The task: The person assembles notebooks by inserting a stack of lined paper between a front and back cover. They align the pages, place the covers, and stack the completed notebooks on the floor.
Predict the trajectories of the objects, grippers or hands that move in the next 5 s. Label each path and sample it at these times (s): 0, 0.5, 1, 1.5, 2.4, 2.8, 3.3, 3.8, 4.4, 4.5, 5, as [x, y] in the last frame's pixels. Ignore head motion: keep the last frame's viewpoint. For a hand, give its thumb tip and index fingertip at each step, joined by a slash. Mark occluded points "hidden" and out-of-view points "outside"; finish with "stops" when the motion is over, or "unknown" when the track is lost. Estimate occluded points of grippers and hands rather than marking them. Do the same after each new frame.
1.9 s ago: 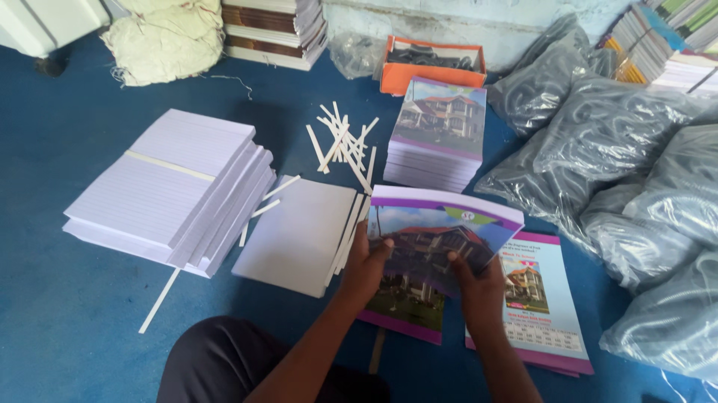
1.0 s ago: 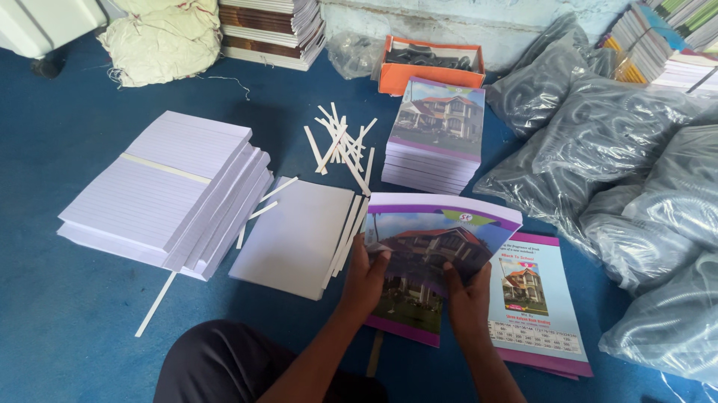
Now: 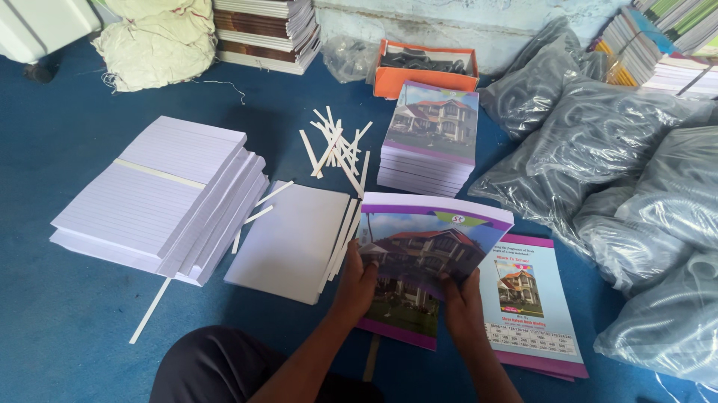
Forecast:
assembled notebook with house cover: [427, 244] [426, 244] [426, 244] [428, 238] [427, 206] [430, 165] [436, 112] [435, 91] [430, 101] [429, 105] [426, 110]
left hand: [373, 263]/[357, 240] [369, 265]/[360, 245] [368, 263]/[361, 247] [369, 259]/[362, 250] [371, 232]/[366, 225] [377, 186]/[372, 179] [391, 127]/[386, 125] [397, 102]/[391, 103] [393, 111]/[388, 111] [392, 113]/[387, 113] [391, 116]/[386, 120]
right hand: [447, 274]/[453, 262] [449, 281]/[451, 265] [447, 293]/[452, 285] [449, 292]/[448, 281] [459, 276]/[458, 278] [469, 231]/[459, 226] [476, 165]/[475, 173] [474, 134]/[469, 140] [466, 140]/[462, 147] [465, 142]/[462, 149] [464, 143]/[462, 153]

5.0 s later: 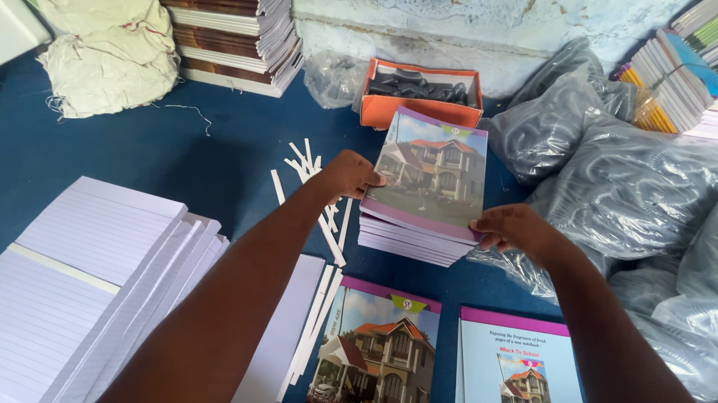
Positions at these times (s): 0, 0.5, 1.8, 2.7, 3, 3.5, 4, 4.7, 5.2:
left hand: [384, 180]/[377, 180] [383, 180]/[378, 181] [386, 181]/[380, 181] [390, 182]/[382, 186] [388, 189]/[385, 192] [396, 186]/[385, 188] [394, 178]/[383, 181] [356, 225]/[341, 210] [356, 325]/[348, 301]
right hand: [477, 223]/[473, 231] [475, 221]/[476, 222] [474, 220]/[474, 226] [478, 215]/[475, 231] [466, 219]/[464, 227] [466, 221]/[464, 225] [467, 202]/[468, 236] [508, 246]/[515, 268] [474, 351]/[474, 356]

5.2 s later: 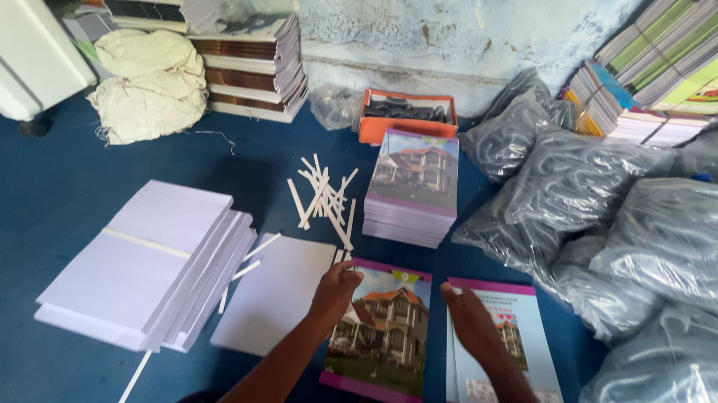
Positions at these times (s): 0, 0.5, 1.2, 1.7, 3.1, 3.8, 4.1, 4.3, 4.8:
white paper strip: [146, 243] [146, 243] [146, 243] [146, 243] [199, 217] hidden hidden hidden hidden
left hand: [361, 274]/[353, 264] [356, 334]/[349, 314] [345, 362]/[345, 339] [333, 348]/[331, 329] [235, 294]/[222, 250] [303, 359]/[322, 315] [305, 379]/[325, 335] [308, 377]/[325, 342] [314, 380]/[316, 349]
right hand: [449, 286]/[452, 303] [414, 348]/[432, 334] [402, 377]/[413, 357] stops

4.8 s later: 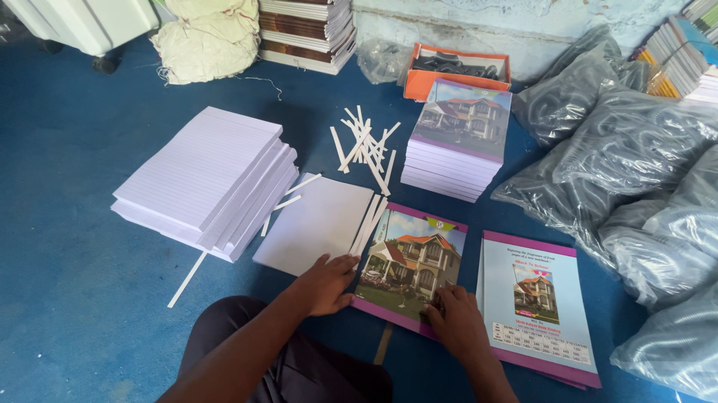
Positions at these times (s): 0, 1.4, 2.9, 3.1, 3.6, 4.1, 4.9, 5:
left hand: [349, 298]/[352, 274] [173, 218]/[160, 211] [149, 200]/[172, 225] [152, 197]/[171, 222] [157, 190]/[165, 215] [160, 190]/[165, 211] [150, 197]/[147, 210] [152, 195]/[153, 213]

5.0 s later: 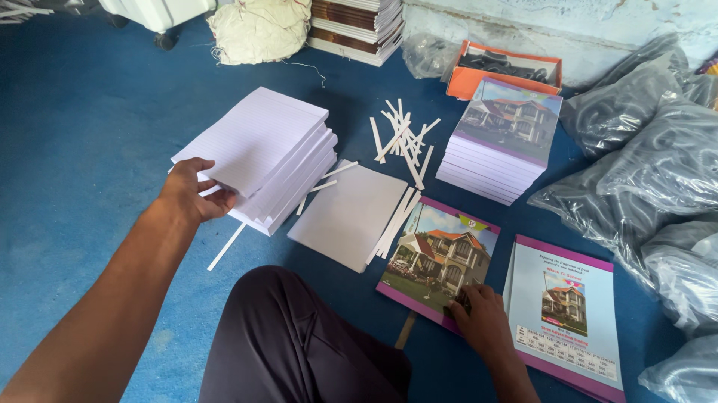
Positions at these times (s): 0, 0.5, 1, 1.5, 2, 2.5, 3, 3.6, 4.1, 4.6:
bundle of lined paper: [252, 138] [252, 136] [250, 135] [249, 135] [249, 135] [245, 127] [315, 141] [410, 223] [432, 254] [434, 260]
left hand: [211, 164]/[208, 182] [210, 161]/[218, 184] [213, 159]/[221, 173] [220, 151]/[228, 158] [227, 155]/[229, 163] [227, 152]/[230, 157] [296, 171]/[293, 167] [390, 252]/[386, 244] [419, 281]/[415, 275] [422, 290]/[419, 288]
right hand: [452, 303]/[465, 288] [451, 302]/[465, 288] [451, 303]/[465, 287] [451, 304]/[465, 288] [451, 304]/[465, 289] [453, 304]/[466, 289] [465, 294]/[474, 280] [472, 281]/[468, 269] [473, 275]/[451, 284] [459, 287]/[452, 293]

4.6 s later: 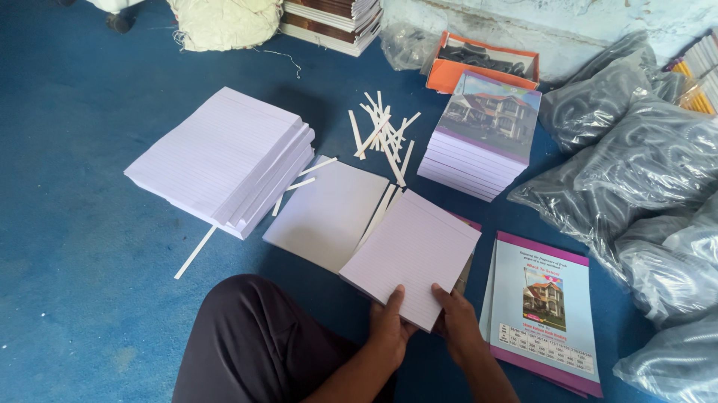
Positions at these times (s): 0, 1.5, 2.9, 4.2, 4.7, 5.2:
front cover with house picture: hidden hidden [471, 270] [497, 272] [538, 268] [461, 254]
left hand: [400, 289]/[397, 285] [379, 262]/[384, 265] [383, 267]/[375, 245] [385, 273]/[376, 253] stops
right hand: [437, 285]/[429, 290] [447, 294]/[448, 290] [458, 320]/[471, 311] [545, 304]/[547, 304] [593, 311]/[591, 311] [506, 296]/[504, 299]

